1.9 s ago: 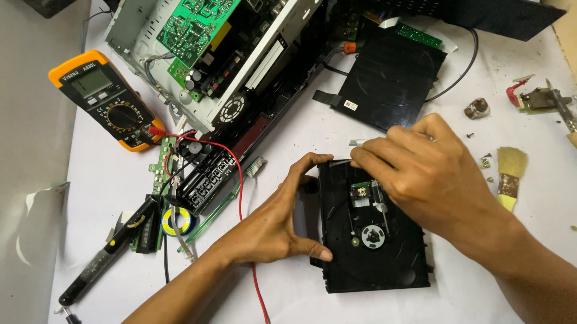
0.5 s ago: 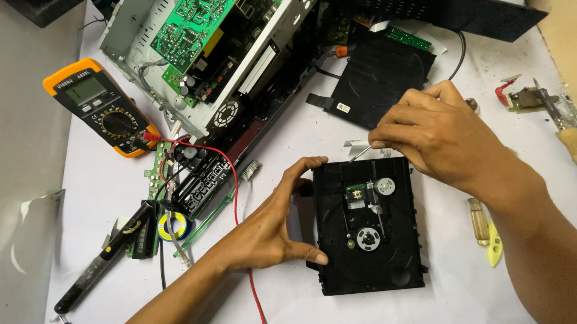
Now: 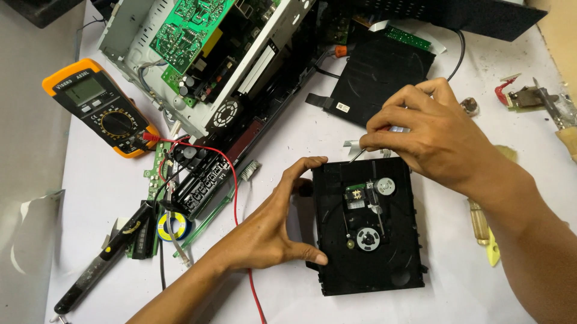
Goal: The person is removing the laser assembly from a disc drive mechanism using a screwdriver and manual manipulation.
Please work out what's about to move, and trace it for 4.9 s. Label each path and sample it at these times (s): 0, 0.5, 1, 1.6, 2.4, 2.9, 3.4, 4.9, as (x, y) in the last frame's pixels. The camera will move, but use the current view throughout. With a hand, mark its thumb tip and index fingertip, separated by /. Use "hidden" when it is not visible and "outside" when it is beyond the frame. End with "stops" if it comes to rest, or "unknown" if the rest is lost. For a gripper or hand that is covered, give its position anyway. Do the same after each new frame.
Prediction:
black disc drive mechanism: (369, 226) (368, 229) (369, 229) (368, 223) (374, 241) (386, 247) (396, 255) (337, 208)
thin red-handled screwdriver: (371, 144) (357, 160) (359, 159) (360, 156) (388, 239) (395, 256) (448, 245) (406, 138)
left hand: (331, 262)/(319, 159) (331, 265)/(321, 161) (331, 262)/(323, 161) (332, 262)/(318, 156) (371, 257)/(360, 244) (365, 245)/(363, 248) (343, 257)/(361, 275) (319, 185)/(305, 150)
right hand: (386, 136)/(363, 142) (361, 164)/(356, 156) (356, 188)/(357, 153) (358, 182)/(363, 153) (388, 256)/(409, 219) (394, 273)/(416, 233) (462, 251)/(441, 225) (415, 143)/(410, 135)

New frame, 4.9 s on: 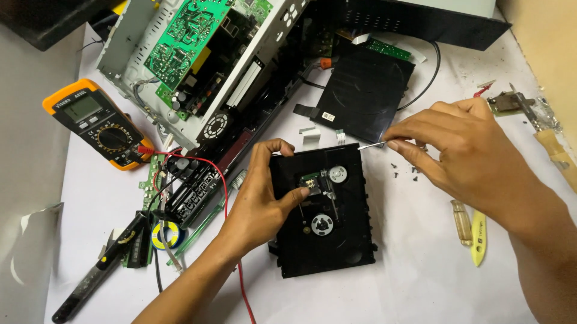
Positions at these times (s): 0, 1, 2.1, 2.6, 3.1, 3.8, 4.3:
black disc drive mechanism: (322, 212) (321, 210) (322, 208) (323, 208) (319, 205) (333, 213) (334, 211)
thin red-handled screwdriver: (383, 143) (386, 148) (373, 140) (392, 177) (387, 230) (423, 235) (434, 238)
left hand: (304, 191)/(290, 157) (304, 189)/(290, 158) (307, 187)/(287, 159) (306, 186)/(286, 158) (302, 181)/(282, 153) (302, 182)/(291, 160) (295, 169)/(288, 155)
right hand: (392, 147)/(388, 140) (422, 123)/(392, 143) (378, 138)/(380, 137) (371, 184)/(367, 170) (382, 278)/(373, 222) (403, 275)/(399, 214) (392, 263)/(393, 220)

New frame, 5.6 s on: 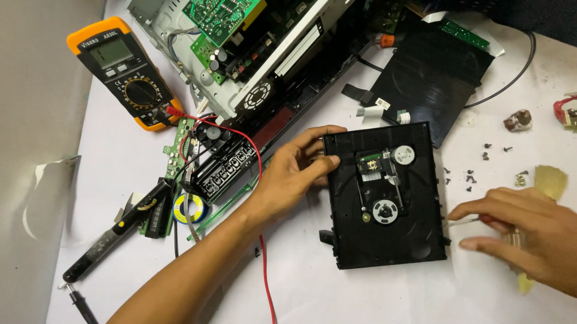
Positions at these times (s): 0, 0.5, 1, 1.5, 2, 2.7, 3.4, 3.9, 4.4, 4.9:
black disc drive mechanism: (385, 196) (399, 227) (396, 229) (393, 226) (395, 223) (400, 229) stops
thin red-handled screwdriver: (473, 220) (456, 206) (431, 186) (414, 172) (407, 169) (418, 168) (383, 163) (397, 171) (396, 172) (390, 176)
left hand: (337, 159)/(345, 133) (358, 188)/(366, 158) (354, 187)/(359, 161) (354, 188)/(359, 162) (358, 186)/(363, 161) (360, 186)/(366, 164) (360, 186)/(364, 163) (345, 185)/(358, 159) stops
right hand: (464, 246)/(453, 218) outside/(520, 223) (423, 187)/(418, 177) (414, 169)/(399, 166) (403, 173)/(391, 163) (415, 169)/(396, 166) (412, 181)/(394, 158) (422, 187)/(404, 162) (417, 185)/(404, 161) (415, 187)/(399, 164)

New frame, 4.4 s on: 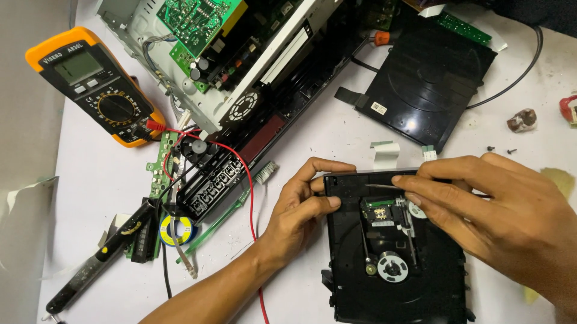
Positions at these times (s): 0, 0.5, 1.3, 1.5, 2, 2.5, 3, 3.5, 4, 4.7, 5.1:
thin red-handled screwdriver: (392, 187) (385, 192) (383, 190) (382, 189) (382, 189) (380, 183) (381, 179) (369, 184) (383, 181) (365, 180) (364, 181)
right hand: (415, 200)/(400, 177) (413, 203)/(394, 180) (413, 202)/(391, 179) (412, 201)/(390, 178) (408, 203)/(389, 180) (411, 200)/(391, 172) (412, 192)/(391, 172) (405, 206)/(377, 179) (408, 199)/(378, 175) (422, 183)/(378, 177) (428, 180)/(379, 179)

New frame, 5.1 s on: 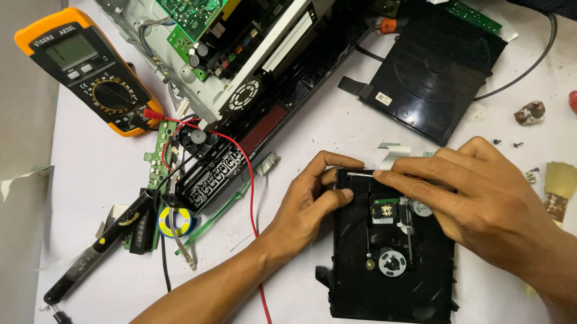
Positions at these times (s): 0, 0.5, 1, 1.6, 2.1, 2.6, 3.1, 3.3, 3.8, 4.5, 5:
black disc drive mechanism: (393, 246) (392, 239) (392, 240) (392, 241) (390, 240) (391, 240) (388, 240) (388, 239) (387, 239) (379, 210) (346, 190)
thin red-handled screwdriver: (368, 175) (437, 174) (462, 170) (445, 182) (423, 198) (404, 212) (408, 218) (411, 229) (413, 248) (575, 181) (437, 201)
left hand: (347, 192)/(359, 169) (347, 188)/(356, 163) (348, 189)/(358, 164) (348, 188)/(357, 163) (346, 187)/(356, 162) (346, 186)/(355, 162) (344, 186)/(352, 162) (344, 184)/(353, 162) (342, 184)/(351, 160) (311, 159)/(322, 143) (293, 147)/(306, 136)
right hand: (434, 174)/(384, 173) (475, 179)/(443, 169) (453, 172)/(448, 162) (418, 191)/(421, 173) (453, 220)/(430, 213) (388, 218)/(385, 191) (389, 231)/(382, 206) (398, 237)/(382, 213) (399, 257)/(383, 229) (514, 153)/(491, 130) (412, 230)/(413, 187)

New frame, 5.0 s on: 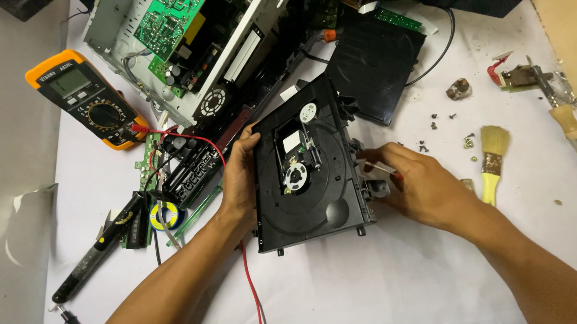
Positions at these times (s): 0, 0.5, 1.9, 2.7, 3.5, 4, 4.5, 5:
black disc drive mechanism: (308, 171) (326, 180) (330, 197) (335, 210) (330, 183) (330, 175) stops
thin red-handled screwdriver: (389, 172) (413, 151) (419, 160) (425, 185) (401, 193) (369, 202) (366, 209) (368, 203)
small silver wired motor: hidden hidden (388, 163) (395, 190) (380, 205) (374, 210) stops
left hand: (256, 138)/(266, 128) (258, 135)/(264, 112) (251, 203)/(269, 195) (282, 277)/(325, 203) (253, 190)/(296, 165) (362, 229)/(357, 201) (358, 235)/(356, 217) (357, 236)/(366, 231)
right hand: (374, 201)/(368, 163) (382, 167)/(376, 147) (392, 170)/(381, 160) (400, 194)/(389, 191) (387, 220)/(371, 195) (378, 223)/(368, 198) (381, 217)/(370, 204) (379, 221)/(363, 199)

